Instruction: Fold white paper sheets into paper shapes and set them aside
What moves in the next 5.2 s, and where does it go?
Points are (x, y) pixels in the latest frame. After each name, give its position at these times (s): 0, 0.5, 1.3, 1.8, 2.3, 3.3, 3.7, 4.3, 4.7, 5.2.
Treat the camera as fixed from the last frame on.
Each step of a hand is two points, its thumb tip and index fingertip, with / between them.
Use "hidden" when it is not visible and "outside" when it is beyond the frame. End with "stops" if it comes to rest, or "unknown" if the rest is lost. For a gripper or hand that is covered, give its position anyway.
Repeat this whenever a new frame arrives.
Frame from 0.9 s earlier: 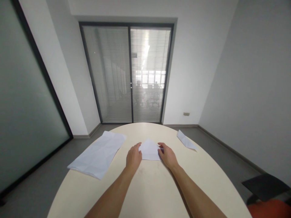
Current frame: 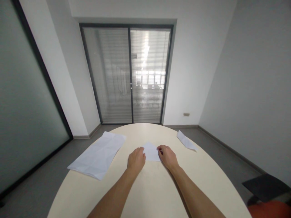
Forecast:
left hand: (143, 154)/(144, 150) (150, 158)/(147, 150) (148, 158)/(146, 149) (149, 157)/(147, 149) (149, 157)/(148, 151) (141, 156)/(147, 151) stops
right hand: (160, 151)/(157, 150) (158, 151)/(156, 150) (151, 159)/(150, 150) (152, 158)/(150, 150) stops

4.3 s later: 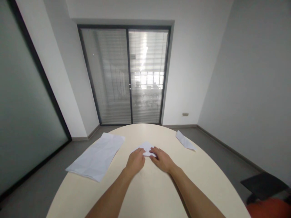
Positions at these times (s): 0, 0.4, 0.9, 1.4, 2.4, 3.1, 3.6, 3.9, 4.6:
right hand: (151, 157)/(150, 152) (152, 157)/(149, 152) (151, 157)/(149, 152) (152, 153)/(150, 152) (156, 151)/(153, 149) stops

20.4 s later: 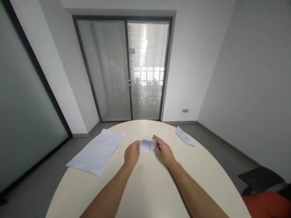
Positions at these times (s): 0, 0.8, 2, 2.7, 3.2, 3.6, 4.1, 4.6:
left hand: (139, 144)/(141, 142) (139, 142)/(141, 141) (144, 145)/(143, 138) (140, 146)/(143, 140) (142, 147)/(145, 143) (143, 148)/(147, 144) stops
right hand: (158, 145)/(152, 138) (155, 145)/(151, 137) (150, 153)/(145, 146) (149, 155)/(147, 145) (149, 155)/(145, 148) stops

